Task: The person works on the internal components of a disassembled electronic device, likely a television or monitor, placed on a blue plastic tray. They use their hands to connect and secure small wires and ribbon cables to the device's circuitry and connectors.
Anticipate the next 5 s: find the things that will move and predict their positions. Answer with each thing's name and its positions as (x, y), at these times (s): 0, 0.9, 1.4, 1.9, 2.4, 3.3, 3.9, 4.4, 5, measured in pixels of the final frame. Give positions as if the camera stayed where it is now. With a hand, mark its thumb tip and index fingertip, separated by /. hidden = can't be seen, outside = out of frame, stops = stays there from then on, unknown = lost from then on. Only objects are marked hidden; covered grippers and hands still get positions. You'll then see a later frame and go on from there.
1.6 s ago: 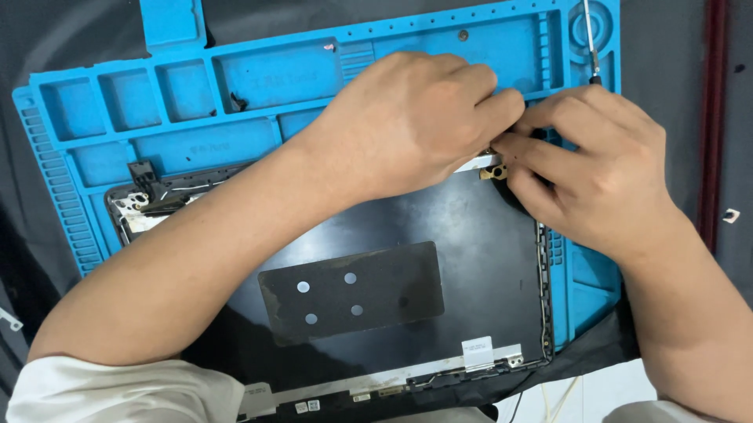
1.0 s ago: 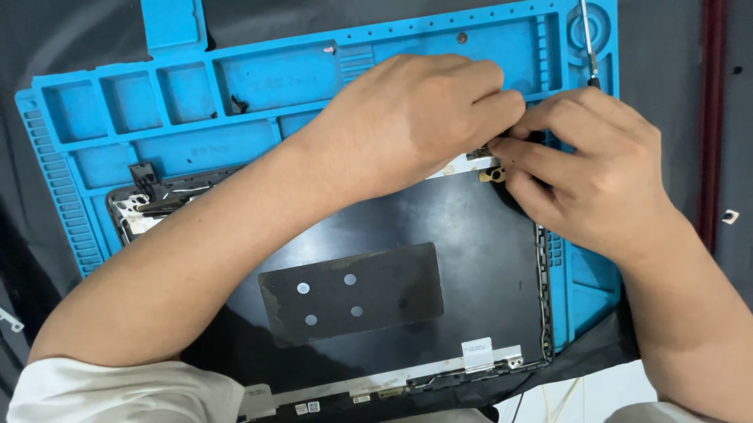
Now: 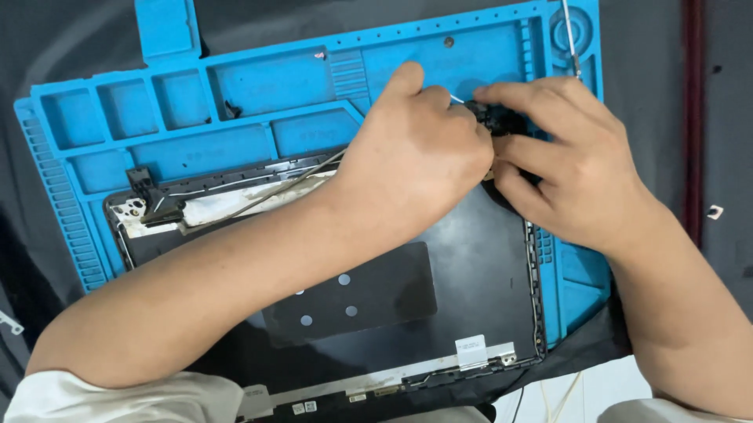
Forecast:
brass-coloured metal hinge bracket: (489, 174) (483, 173) (487, 170) (491, 160) (481, 161) (486, 155) stops
thin white antenna wire: (456, 99) (437, 97) (436, 102) (441, 95) (444, 78) (447, 89) (448, 97) (459, 97) (441, 96)
thin black antenna wire: hidden (451, 78) (435, 129) (444, 85) (443, 75) hidden hidden (455, 89) (455, 89)
grey display cable with connector: (279, 192) (288, 188) (286, 188) (177, 220) stops
left hand: (452, 155)/(443, 161) (462, 198)/(455, 126) (459, 205)/(456, 138) (463, 205)/(458, 134) (465, 202)/(461, 131) (456, 194)/(459, 137) (448, 194)/(448, 138) (447, 199)/(450, 142) (442, 192)/(446, 148)
right hand: (498, 159)/(493, 149) (495, 151)/(483, 127) (498, 155)/(479, 124) (505, 149)/(490, 112) (499, 155)/(479, 113) (521, 170)/(499, 139) (500, 157)/(482, 137) (510, 160)/(482, 144) (510, 161)/(486, 137)

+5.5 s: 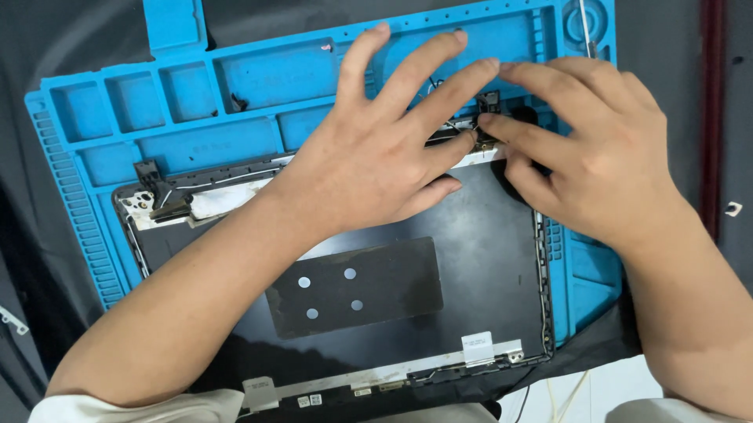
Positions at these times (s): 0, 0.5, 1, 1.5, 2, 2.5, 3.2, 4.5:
brass-coloured metal hinge bracket: (487, 145) (488, 145) (489, 146) (492, 146) (495, 146) (497, 147) (501, 167) (494, 168)
thin white antenna wire: (438, 83) (469, 94) (467, 95) (451, 122) (468, 92) (467, 92) (449, 123) (468, 96)
left hand: (446, 186)/(450, 136) (445, 185)/(448, 140) (446, 188)/(451, 141) (445, 187)/(447, 145) (443, 188)/(448, 147) (444, 183)/(457, 138) (445, 181)/(466, 139) (432, 183)/(437, 150)
right hand: (511, 144)/(486, 119) (513, 148)/(492, 122) (516, 149)/(495, 126) (518, 150)/(504, 124) (515, 159)/(498, 129) (522, 162)/(512, 134) (532, 168)/(513, 149) (508, 157)/(502, 142)

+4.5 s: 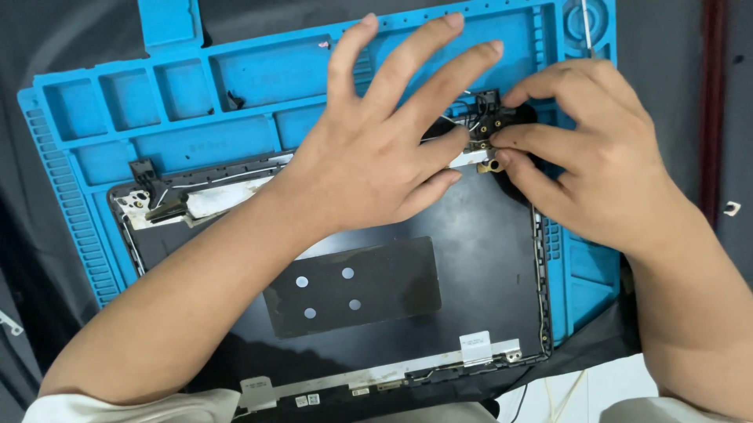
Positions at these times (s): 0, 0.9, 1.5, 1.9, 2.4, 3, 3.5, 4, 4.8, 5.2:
brass-coloured metal hinge bracket: (491, 166) (477, 166) (474, 159) (471, 157) (475, 157) (477, 157) (477, 159) stops
thin white antenna wire: (465, 94) (455, 91) (470, 96) (467, 94) (464, 92) (428, 92) (460, 94) (450, 92) (450, 90) (440, 87)
grey display cable with connector: (169, 210) (170, 217) (176, 235) (173, 236) (247, 211) (261, 202) (262, 202) (207, 233) (252, 206) (202, 236)
left hand: (429, 182)/(433, 148) (441, 188)/(452, 133) (437, 160)/(441, 101) (439, 159)/(447, 92) (441, 161)/(463, 116) (448, 175)/(453, 139) (449, 178)/(451, 136) (451, 186)/(453, 134) (448, 182)/(455, 138) (450, 175)/(475, 89)
right hand: (505, 155)/(499, 140) (493, 165)/(489, 145) (490, 162)/(486, 144) (489, 155)/(485, 145) (493, 153)/(487, 144) (491, 152)/(486, 142) (492, 152)/(483, 143) (492, 151)/(482, 141) (493, 156)/(482, 144) (491, 160)/(480, 146)

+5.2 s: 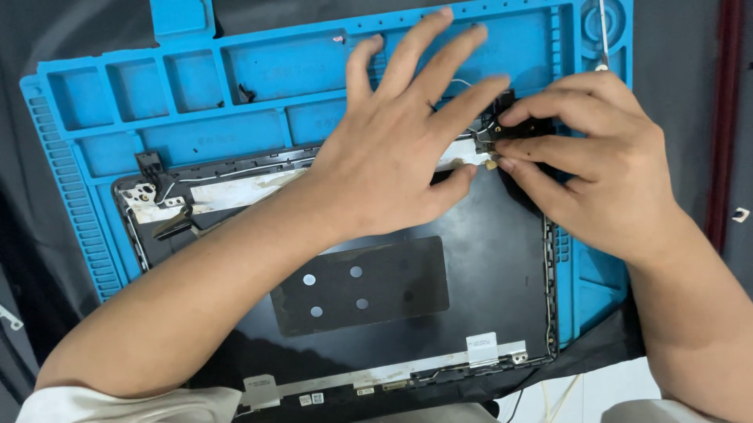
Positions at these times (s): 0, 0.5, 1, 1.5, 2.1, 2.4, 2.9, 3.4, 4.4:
brass-coloured metal hinge bracket: (492, 161) (492, 161) (490, 160) (491, 163) (492, 160) (488, 155) (490, 155) (494, 154) (509, 148)
thin white antenna wire: (461, 81) (470, 127) (466, 91) (469, 93) (469, 91) (479, 82) (480, 84) (447, 81) (469, 81)
thin black antenna wire: hidden (415, 92) (443, 113) (439, 119) (439, 121) (438, 121) (443, 124) (440, 130) (424, 106)
grey display cable with connector: (212, 227) (204, 226) (212, 224) (259, 204) stops
left hand: (465, 173)/(498, 85) (448, 124)/(479, 100) (461, 155)/(481, 127) (466, 175)/(481, 137) (466, 182)/(473, 132) (466, 182)/(470, 130) (468, 180)/(474, 132) (454, 173)/(465, 133) (453, 132)/(467, 109)
right hand: (509, 158)/(500, 144) (507, 157)/(499, 145) (507, 154)/(502, 146) (510, 156)/(505, 143) (509, 152)/(505, 144) (506, 147)/(511, 141) (508, 147)/(512, 136) (510, 148)/(510, 137) (506, 151)/(506, 126)

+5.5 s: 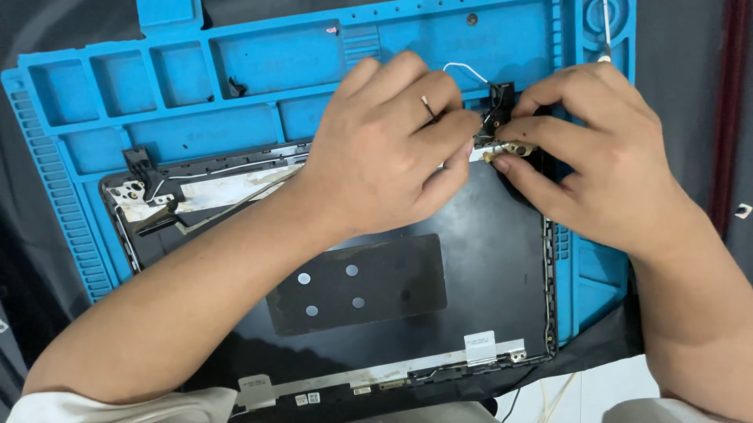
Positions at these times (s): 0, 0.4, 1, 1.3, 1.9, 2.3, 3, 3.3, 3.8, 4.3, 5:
brass-coloured metal hinge bracket: (509, 149) (510, 147) (498, 156) (511, 146) (512, 148) (511, 147) (492, 152) (492, 152) (492, 152) (493, 152) (499, 150)
thin white antenna wire: (467, 67) (463, 69) (465, 70) (464, 69) (466, 71) (468, 72) (459, 68) (459, 68) (451, 67) (470, 73) (472, 71)
thin black antenna wire: (431, 110) (449, 115) (475, 123) (500, 134) (502, 129) (477, 124) (483, 121) (485, 120) (489, 118) (480, 67) (494, 46)
left hand: (460, 145)/(465, 129) (466, 167)/(497, 105) (467, 167)/(478, 130) (449, 151)/(462, 134) (463, 144)/(475, 126) (470, 164)/(473, 124) (473, 175)/(507, 82) (456, 203)/(538, 102) (445, 185)/(491, 117) (454, 189)/(485, 129) (462, 177)/(477, 131)
right hand: (504, 159)/(507, 138) (509, 154)/(508, 135) (511, 153)/(503, 140) (510, 151)/(508, 135) (509, 152)/(508, 134) (509, 154)/(512, 138) (506, 160)/(502, 139) (504, 157)/(502, 133) (506, 151)/(503, 138) (516, 154)/(504, 138) (517, 145)/(508, 135)

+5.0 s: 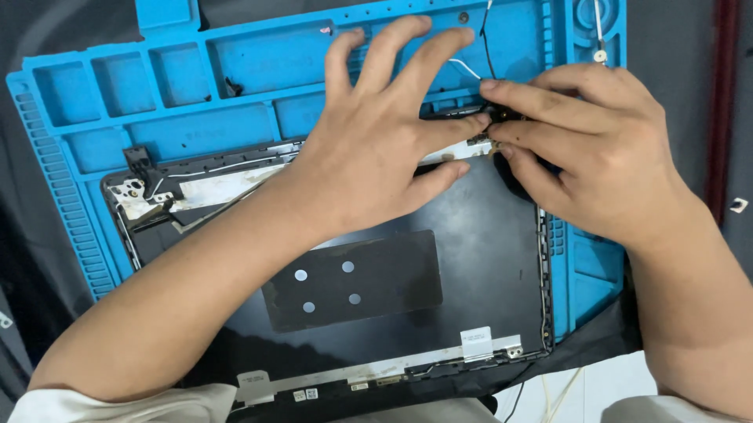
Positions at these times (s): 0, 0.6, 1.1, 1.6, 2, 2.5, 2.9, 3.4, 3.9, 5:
thin white antenna wire: (464, 66) (468, 73) (478, 77) (478, 77) (477, 76) (472, 76) (442, 58) (455, 61) (462, 62) (468, 111)
thin black antenna wire: (486, 41) (510, 43) (532, 45) (536, 40) (533, 38) (533, 34) (512, 44) (464, 55) hidden hidden
left hand: (456, 172)/(470, 126) (443, 172)/(467, 133) (441, 163)/(462, 138) (440, 161)/(461, 142) (441, 158)/(459, 139) (446, 169)/(454, 135) (442, 175)/(460, 121) (458, 199)/(467, 116) (464, 198)/(463, 115) (421, 114)/(456, 68)
right hand: (510, 140)/(500, 129) (511, 142)/(507, 129) (514, 138)/(500, 119) (516, 138)/(507, 116) (512, 137)/(498, 115) (516, 134)/(504, 118) (518, 131)/(500, 113) (537, 128)/(516, 99) (530, 127)/(516, 100) (509, 138)/(505, 91)

